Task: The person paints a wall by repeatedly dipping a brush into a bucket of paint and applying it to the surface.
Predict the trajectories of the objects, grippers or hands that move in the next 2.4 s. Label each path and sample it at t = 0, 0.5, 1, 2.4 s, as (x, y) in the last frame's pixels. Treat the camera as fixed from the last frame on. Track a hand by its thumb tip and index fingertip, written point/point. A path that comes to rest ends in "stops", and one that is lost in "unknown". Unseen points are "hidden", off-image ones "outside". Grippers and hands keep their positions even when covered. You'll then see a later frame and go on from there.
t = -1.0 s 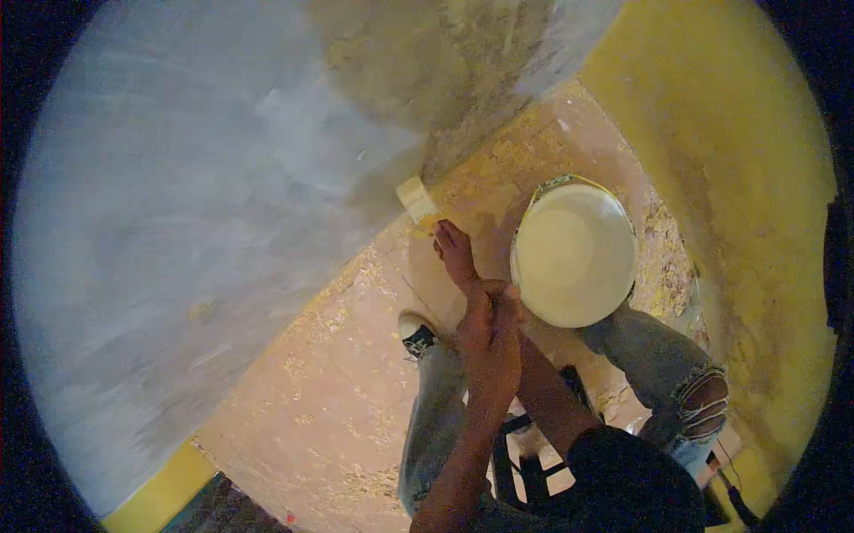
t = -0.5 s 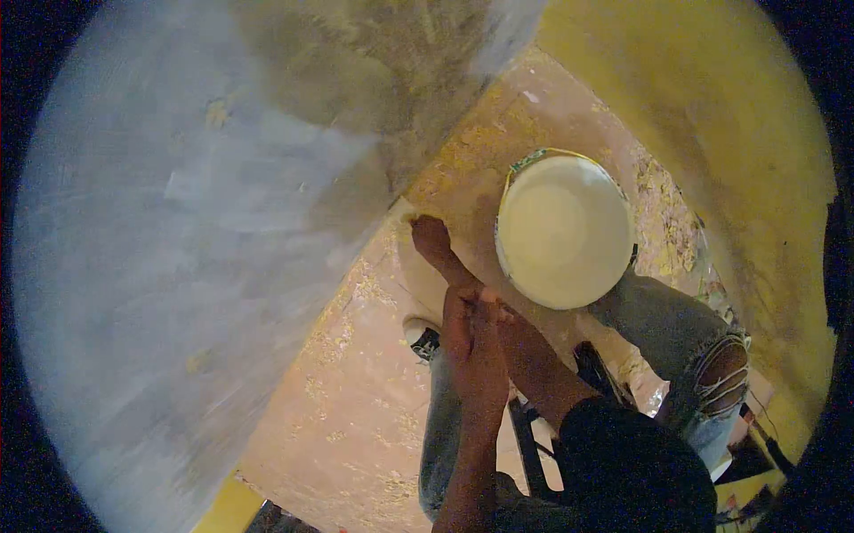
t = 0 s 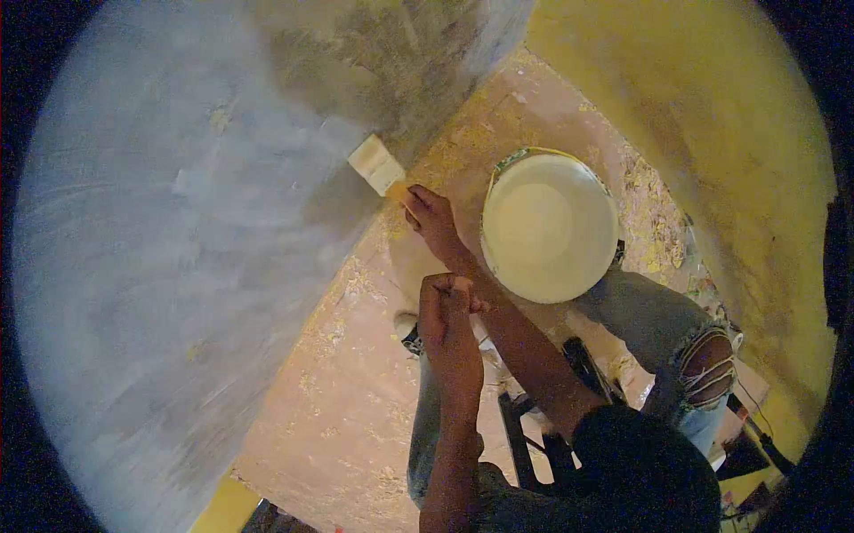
paintbrush with yellow handle: (388, 181) (402, 192) (331, 102) (611, 503)
left hand: (460, 283)/(467, 289) (461, 282)/(468, 291) (390, 313)/(399, 317) outside
right hand: (404, 199)/(400, 204) (409, 200)/(416, 200) (369, 146)/(367, 166) (626, 513)/(608, 497)

